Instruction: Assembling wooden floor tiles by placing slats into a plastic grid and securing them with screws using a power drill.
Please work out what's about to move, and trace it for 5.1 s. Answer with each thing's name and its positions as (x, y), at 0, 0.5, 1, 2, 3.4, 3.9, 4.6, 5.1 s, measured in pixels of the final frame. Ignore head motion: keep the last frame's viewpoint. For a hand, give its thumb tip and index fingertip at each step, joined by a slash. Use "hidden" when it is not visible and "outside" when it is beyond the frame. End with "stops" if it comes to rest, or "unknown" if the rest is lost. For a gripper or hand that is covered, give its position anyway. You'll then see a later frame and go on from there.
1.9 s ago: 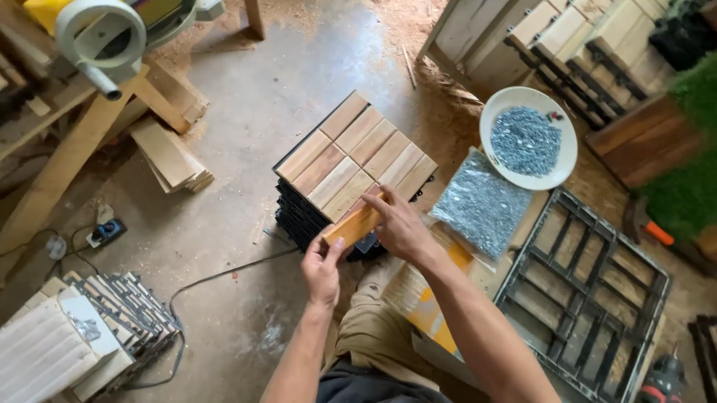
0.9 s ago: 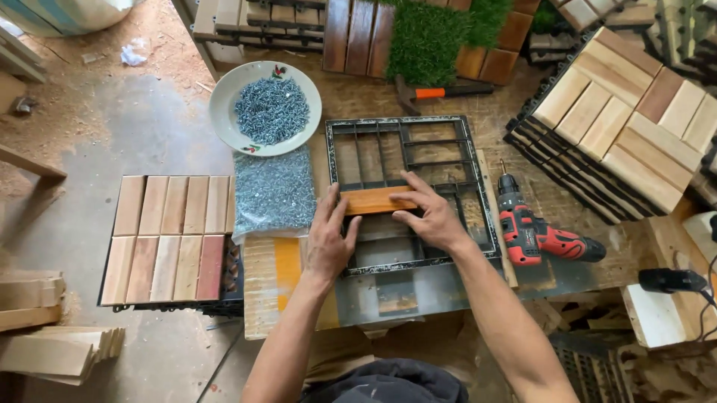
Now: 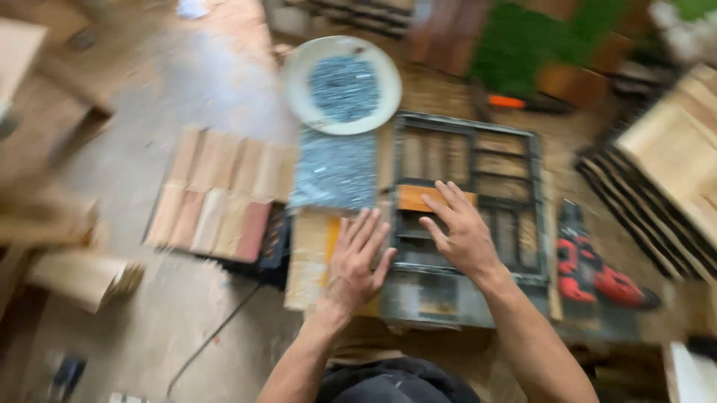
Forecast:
pinkish-brown wooden slat: (253, 232) (250, 235) (251, 241) (393, 229) (435, 228) stops
yellowish wooden slat: (230, 226) (230, 226) (230, 226) (230, 226) (230, 226) (233, 228) (242, 240) (410, 252)
left hand: (396, 250)/(388, 223) (262, 263)/(226, 257) (262, 254)/(232, 250) (385, 235)/(366, 210) (240, 261)/(207, 254) (234, 248)/(212, 247) (223, 243)/(201, 232) (407, 268)/(389, 238)
right hand: (422, 219)/(423, 197) (272, 232)/(250, 220) (264, 226)/(247, 217) (408, 244)/(410, 221) (265, 230)/(233, 217) (241, 228)/(213, 220) (260, 248)/(238, 219) (424, 270)/(425, 254)

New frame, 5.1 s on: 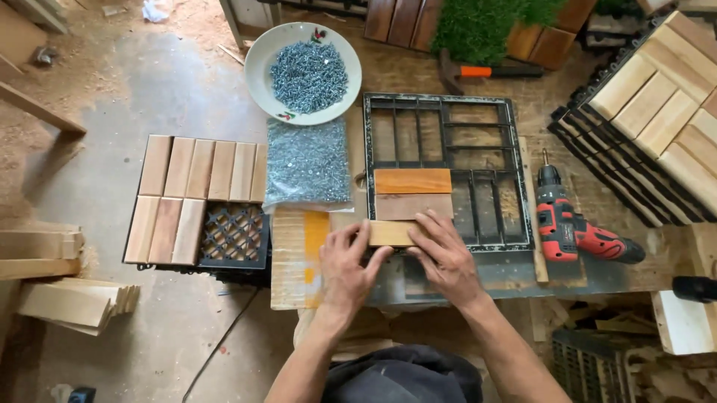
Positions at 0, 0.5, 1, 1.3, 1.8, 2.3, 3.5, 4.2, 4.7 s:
yellowish wooden slat: (392, 233) (411, 242) (414, 243) (415, 240) (415, 230) stops
left hand: (391, 249)/(369, 222) (379, 258)/(376, 238) (387, 270)/(379, 247) (384, 253)/(380, 230) (393, 245)/(391, 231) (402, 248)/(389, 215) (392, 247)/(385, 227) (393, 245)/(383, 227) (397, 241)/(394, 223)
right hand: (407, 249)/(406, 232) (429, 257)/(438, 234) (432, 259)/(435, 245) (431, 257)/(438, 222) (426, 249)/(442, 210) (423, 249)/(454, 203) (440, 245)/(467, 216) (439, 249)/(455, 218) (384, 216)/(399, 171)

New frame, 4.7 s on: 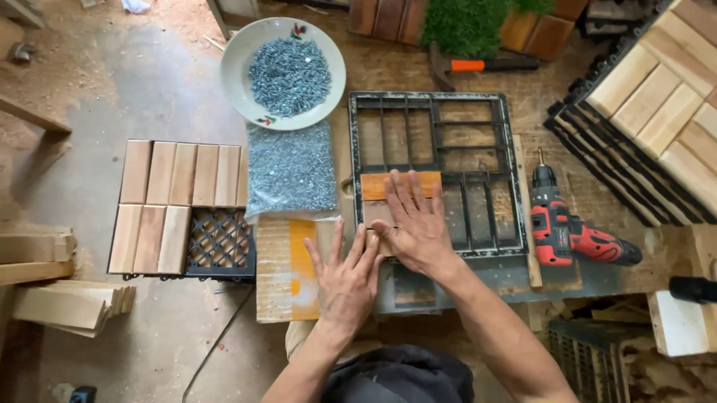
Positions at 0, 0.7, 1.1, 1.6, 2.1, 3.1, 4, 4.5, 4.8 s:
pale whitish wooden slat: (174, 240) (174, 240) (170, 238) (164, 240) (219, 234) (455, 217) (455, 206) stops
left hand: (384, 253)/(380, 234) (192, 278)/(167, 274) (213, 252)/(172, 262) (176, 253)/(154, 256) (204, 237)/(188, 229) (452, 200)/(442, 169) (420, 228)/(411, 186) (171, 258)/(132, 261) (161, 249)/(137, 253)
right hand: (370, 226)/(385, 179) (194, 251)/(177, 218) (209, 243)/(178, 221) (205, 248)/(168, 230) (245, 253)/(222, 214) (450, 258)/(457, 230) (425, 236)/(432, 208) (203, 247)/(173, 231) (185, 256)/(155, 235)

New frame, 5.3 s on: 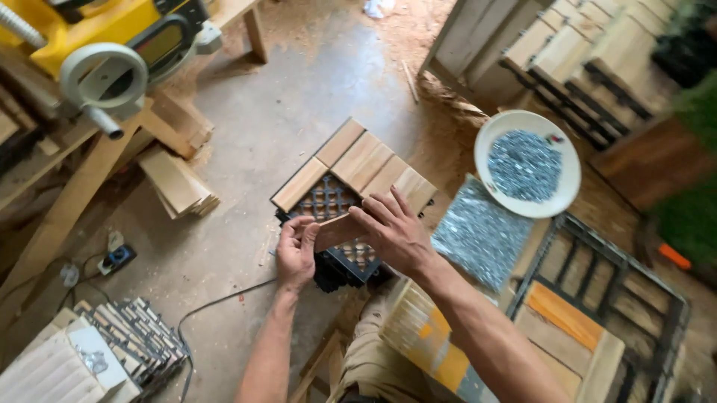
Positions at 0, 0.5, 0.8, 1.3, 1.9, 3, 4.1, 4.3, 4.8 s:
reddish streaked wooden slat: (339, 231) (571, 336) (653, 394) (614, 386) (618, 380) hidden (625, 384) stops
light tan wooden slat: (299, 184) (299, 184) (299, 184) (299, 184) (299, 184) (306, 182) (639, 390) outside outside
left hand: (313, 226)/(311, 219) (546, 327)/(547, 292) (642, 371)/(656, 354) (622, 362)/(631, 346) outside (310, 202)/(288, 190) (597, 355)/(600, 332) (649, 382)/(662, 366) (664, 392)/(665, 364)
right hand: (356, 238)/(351, 209) (589, 365)/(603, 346) outside outside outside/(609, 399) (337, 219)/(325, 190) outside/(632, 400) outside outside

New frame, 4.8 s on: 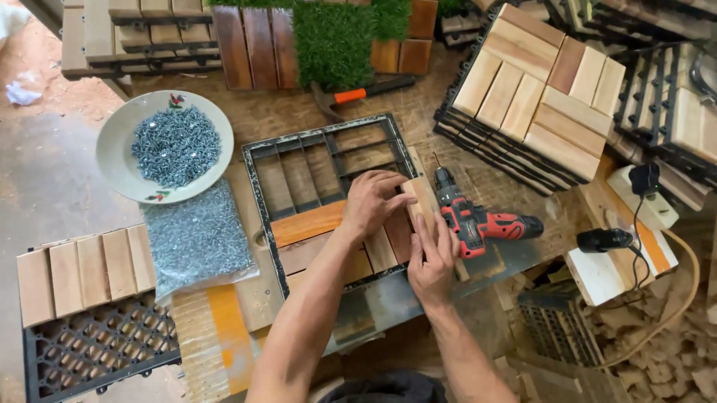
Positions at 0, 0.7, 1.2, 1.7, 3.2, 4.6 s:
tan wooden slat: (142, 257) (142, 257) (142, 257) (142, 257) (194, 287) (288, 267)
cream wooden slat: (119, 264) (119, 264) (119, 264) (119, 264) (172, 291) (147, 300)
black plastic lattice grid: (96, 309) (96, 309) (96, 309) (96, 309) (135, 341) (108, 349)
left hand: (415, 200)/(406, 179) (409, 229)/(405, 197) (393, 296)/(383, 245) (112, 385)/(102, 375) (200, 312)/(180, 327) (258, 280)/(259, 265)
right hand: (414, 234)/(417, 214) (395, 254)/(411, 211) (396, 192)/(394, 163) (160, 306)/(134, 286) (202, 259)/(207, 256) (318, 284)/(308, 253)

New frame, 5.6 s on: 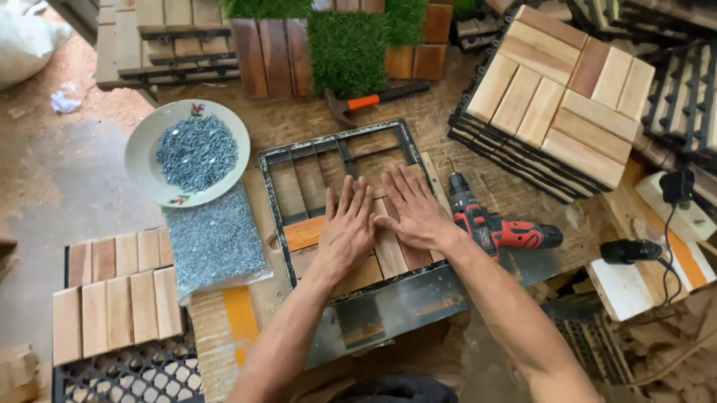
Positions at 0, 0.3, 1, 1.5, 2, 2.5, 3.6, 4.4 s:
cream wooden slat: (168, 302) (168, 302) (173, 308) (187, 317) (135, 322) (364, 187) (383, 159) (384, 162)
left hand: (376, 213)/(371, 186) (386, 249)/(372, 212) (170, 344)/(167, 346) (191, 334)/(165, 345) (140, 340)/(126, 330) (335, 210)/(343, 183) (382, 193)/(363, 161) (374, 300)/(342, 254)
right hand: (375, 219)/(381, 174) (374, 217)/(384, 173) (170, 292)/(176, 277) (199, 296)/(187, 273) (129, 300)/(141, 293) (383, 196)/(365, 175) (379, 177)/(394, 142) (344, 197)/(361, 166)

